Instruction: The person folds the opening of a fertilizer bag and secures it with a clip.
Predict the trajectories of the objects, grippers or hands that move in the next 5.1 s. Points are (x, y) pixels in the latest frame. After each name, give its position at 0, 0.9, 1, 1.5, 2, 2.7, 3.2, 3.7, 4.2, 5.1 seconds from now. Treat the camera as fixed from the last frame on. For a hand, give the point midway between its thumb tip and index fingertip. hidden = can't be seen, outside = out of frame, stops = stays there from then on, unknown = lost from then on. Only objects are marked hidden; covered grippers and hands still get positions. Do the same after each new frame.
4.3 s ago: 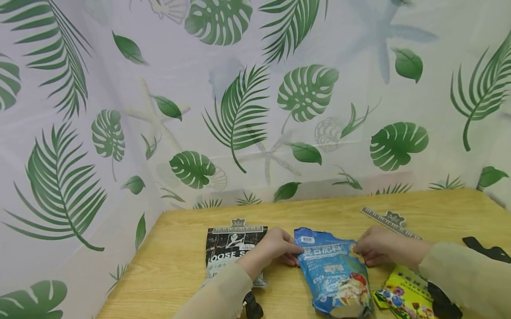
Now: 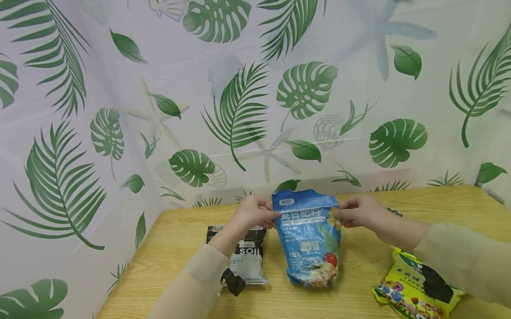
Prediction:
left hand: (284, 211) (282, 207) (282, 207) (280, 204) (279, 206) (278, 209) (278, 210) (278, 210) (279, 209) (274, 201)

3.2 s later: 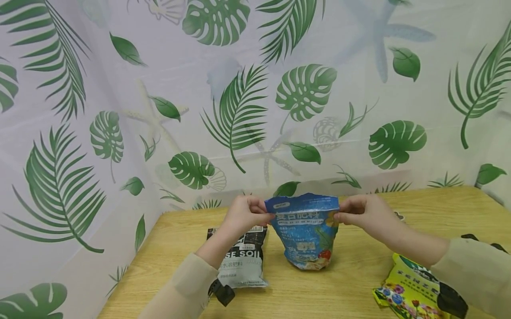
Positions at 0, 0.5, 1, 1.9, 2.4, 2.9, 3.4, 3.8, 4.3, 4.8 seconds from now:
right hand: (335, 212) (335, 213) (335, 211) (338, 205) (338, 201) (336, 200) (336, 206) (337, 208) (336, 211) (334, 214)

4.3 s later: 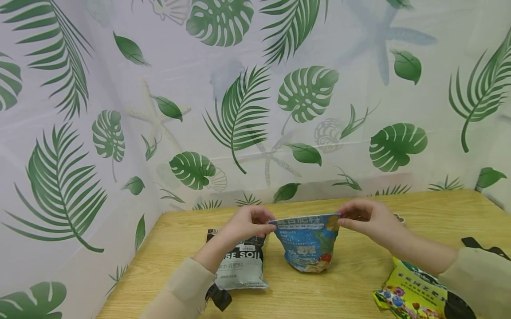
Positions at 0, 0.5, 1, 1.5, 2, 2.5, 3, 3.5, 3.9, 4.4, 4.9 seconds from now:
right hand: (337, 213) (335, 216) (333, 216) (335, 217) (335, 217) (335, 217) (335, 217) (336, 219) (339, 216) (345, 208) (351, 204)

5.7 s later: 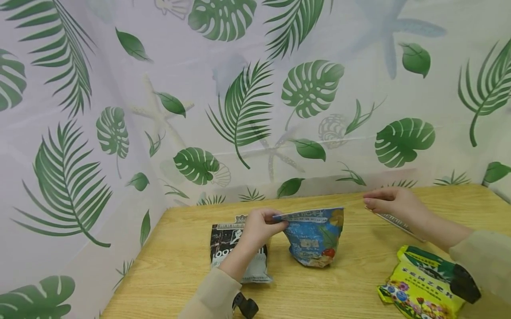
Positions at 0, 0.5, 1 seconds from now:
right hand: (363, 195) (371, 193) (382, 191)

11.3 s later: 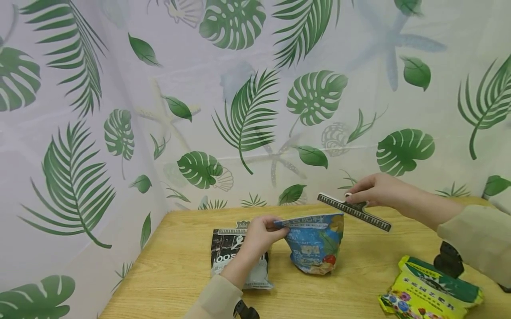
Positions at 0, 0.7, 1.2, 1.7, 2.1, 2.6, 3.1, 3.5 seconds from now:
long piano-key patterned clip: (354, 212) (346, 210) (338, 209) (331, 209) (327, 210) (323, 211) stops
right hand: (347, 193) (338, 193) (330, 195) (323, 198) (318, 202) (315, 204) (316, 209) (315, 209)

